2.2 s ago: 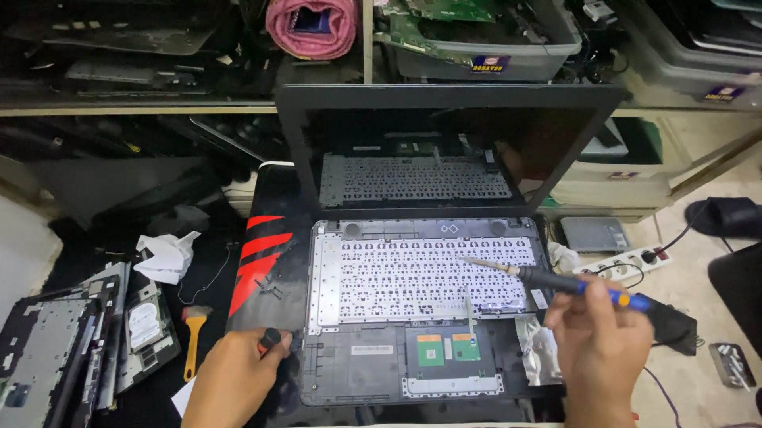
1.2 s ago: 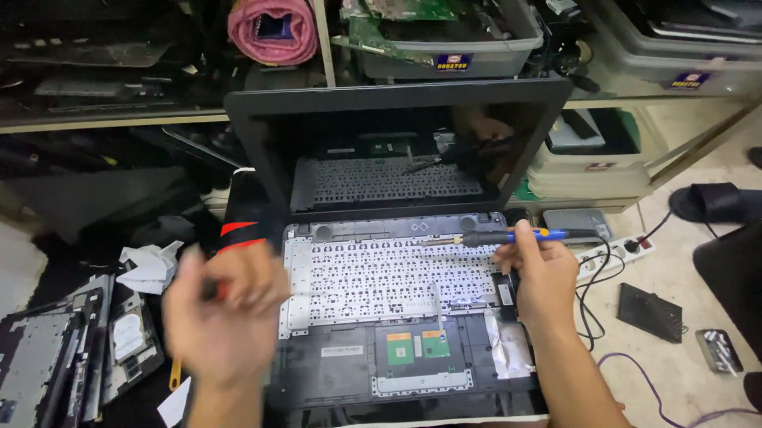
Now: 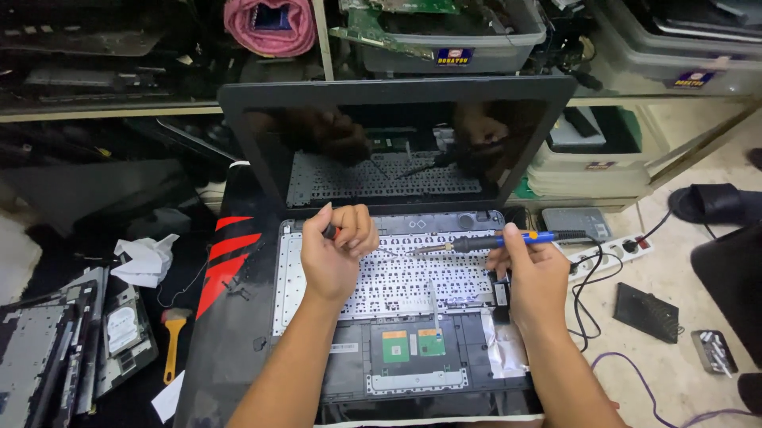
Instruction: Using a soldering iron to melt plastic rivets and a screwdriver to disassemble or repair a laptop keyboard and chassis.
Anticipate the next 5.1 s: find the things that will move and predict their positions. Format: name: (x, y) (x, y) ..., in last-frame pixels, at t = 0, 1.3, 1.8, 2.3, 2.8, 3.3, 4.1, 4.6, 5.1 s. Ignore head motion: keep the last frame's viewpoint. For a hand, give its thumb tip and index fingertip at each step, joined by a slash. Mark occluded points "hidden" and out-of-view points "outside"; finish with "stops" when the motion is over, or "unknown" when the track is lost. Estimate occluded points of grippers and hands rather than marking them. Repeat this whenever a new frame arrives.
black and red screwdriver: (339, 235) (357, 238) stops
left hand: (330, 205)/(334, 244) (347, 208)/(352, 248) stops

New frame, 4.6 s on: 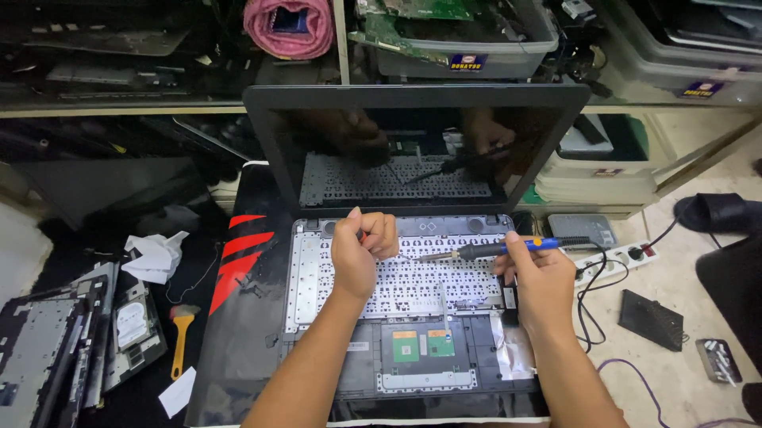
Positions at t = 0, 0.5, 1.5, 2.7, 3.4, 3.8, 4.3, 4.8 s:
blue and black soldering iron: (495, 248) (495, 248) (496, 249) (494, 248) (499, 247) (507, 244) (512, 241) (516, 240)
right hand: (513, 235)/(505, 245) (515, 235)/(508, 245) (516, 234)/(507, 245) (515, 235)/(506, 245) (520, 233)/(509, 244) (527, 230)/(514, 240) (535, 227)/(520, 236) (541, 227)/(526, 237)

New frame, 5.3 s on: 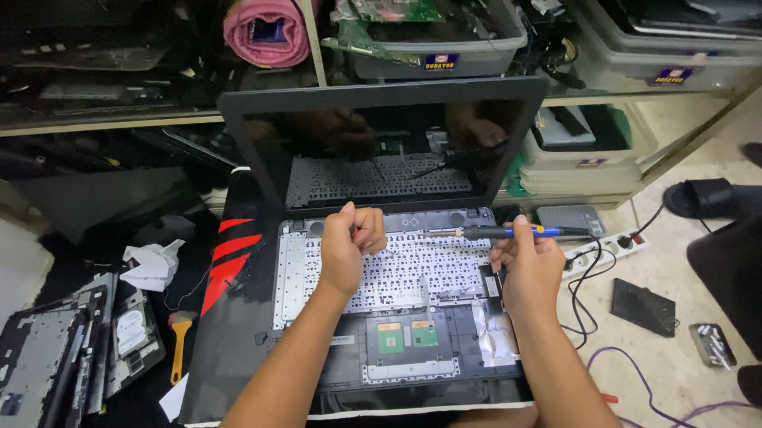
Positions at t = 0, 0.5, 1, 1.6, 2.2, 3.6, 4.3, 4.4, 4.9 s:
blue and black soldering iron: (500, 233) (501, 231) (512, 232) (522, 225) (521, 233) (509, 235) stops
black and red screwdriver: (358, 233) (366, 233) (362, 233) (371, 213) (384, 208) (395, 217) stops
left hand: (352, 203)/(356, 244) (356, 204)/(362, 247) (359, 204)/(361, 245) (366, 186)/(369, 223) (376, 180)/(383, 217) (390, 188)/(393, 230) stops
right hand: (525, 218)/(510, 228) (523, 217)/(509, 227) (537, 214)/(520, 227) (548, 211)/(529, 221) (549, 218)/(531, 227) (533, 218)/(520, 231) stops

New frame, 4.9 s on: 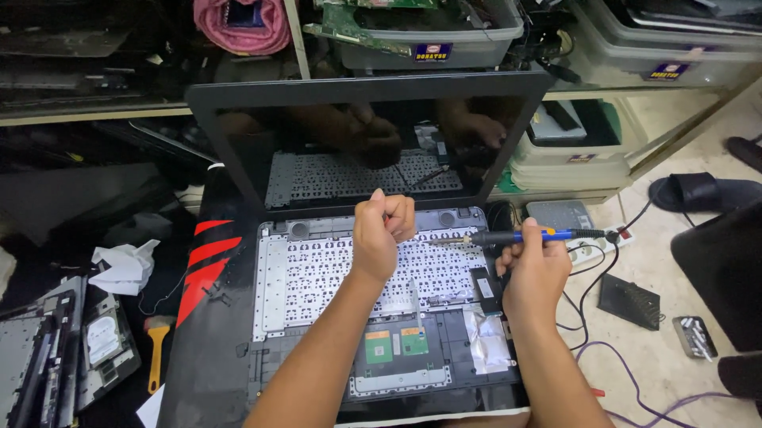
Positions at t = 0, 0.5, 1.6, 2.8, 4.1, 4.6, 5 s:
blue and black soldering iron: (510, 237) (543, 241) (548, 237) (572, 238) (534, 247) stops
black and red screwdriver: (389, 220) (384, 218) (384, 219) (405, 236) (415, 244) stops
left hand: (383, 191)/(388, 234) (378, 188)/(381, 229) (375, 189)/(381, 229) (400, 204)/(405, 248) (411, 215)/(412, 257) stops
right hand: (533, 218)/(521, 231) (573, 222)/(560, 234) (570, 211)/(560, 226) (606, 226)/(584, 228) (552, 228)/(545, 244) stops

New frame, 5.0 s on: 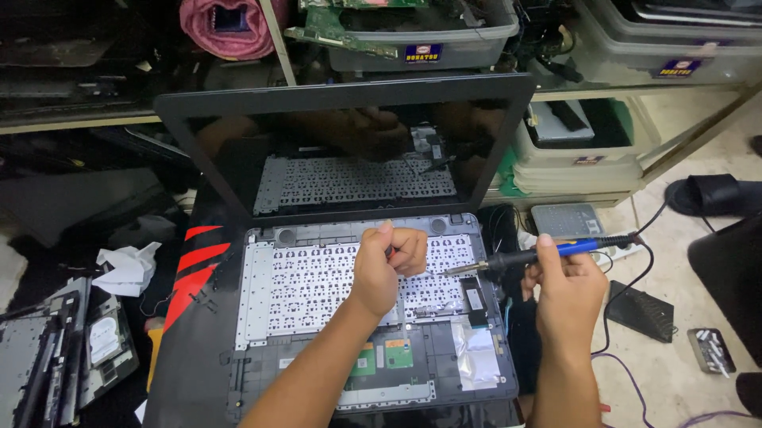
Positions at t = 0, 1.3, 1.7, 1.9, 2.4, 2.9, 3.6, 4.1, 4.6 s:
blue and black soldering iron: (530, 256) (575, 255) (556, 255) (551, 257) (534, 265) stops
right hand: (549, 237)/(542, 254) (611, 260)/(597, 249) (588, 255)/(578, 248) (583, 253)/(566, 246) (558, 255)/(554, 254) (550, 257)/(548, 257) stops

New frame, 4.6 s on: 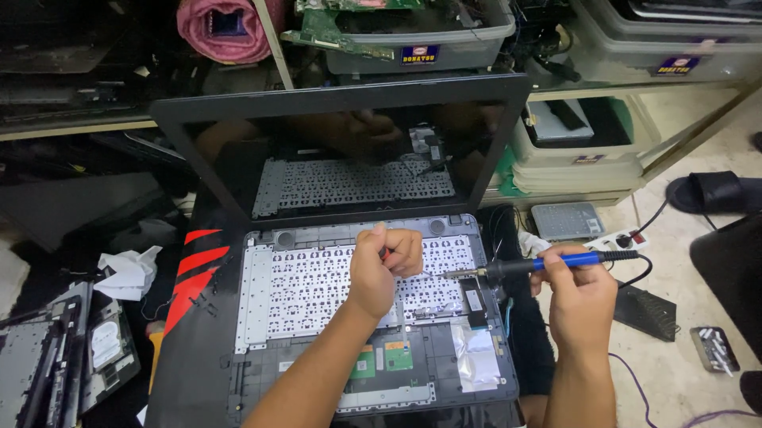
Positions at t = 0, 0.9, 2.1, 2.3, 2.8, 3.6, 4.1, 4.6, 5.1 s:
blue and black soldering iron: (529, 265) (528, 265) (579, 267) (607, 271) (567, 301) (553, 297) (555, 297) (556, 292) (564, 290)
black and red screwdriver: (389, 254) (389, 254) (391, 259) (400, 262) (403, 256) (406, 257) (410, 259) (386, 249) (396, 209)
left hand: (387, 231)/(380, 267) (387, 230)/(380, 268) (388, 233)/(381, 272) (399, 239)/(391, 275) (400, 229)/(393, 269) (406, 232)/(397, 270) (411, 235)/(401, 273) (381, 224)/(384, 262) (389, 184)/(398, 220)
right hand: (551, 258)/(547, 255) (553, 259)/(547, 256) (608, 267)/(607, 261) (640, 279)/(629, 269) (588, 316)/(576, 299) (575, 310)/(560, 291) (577, 310)/(561, 291) (577, 307)/(564, 291) (587, 302)/(572, 288)

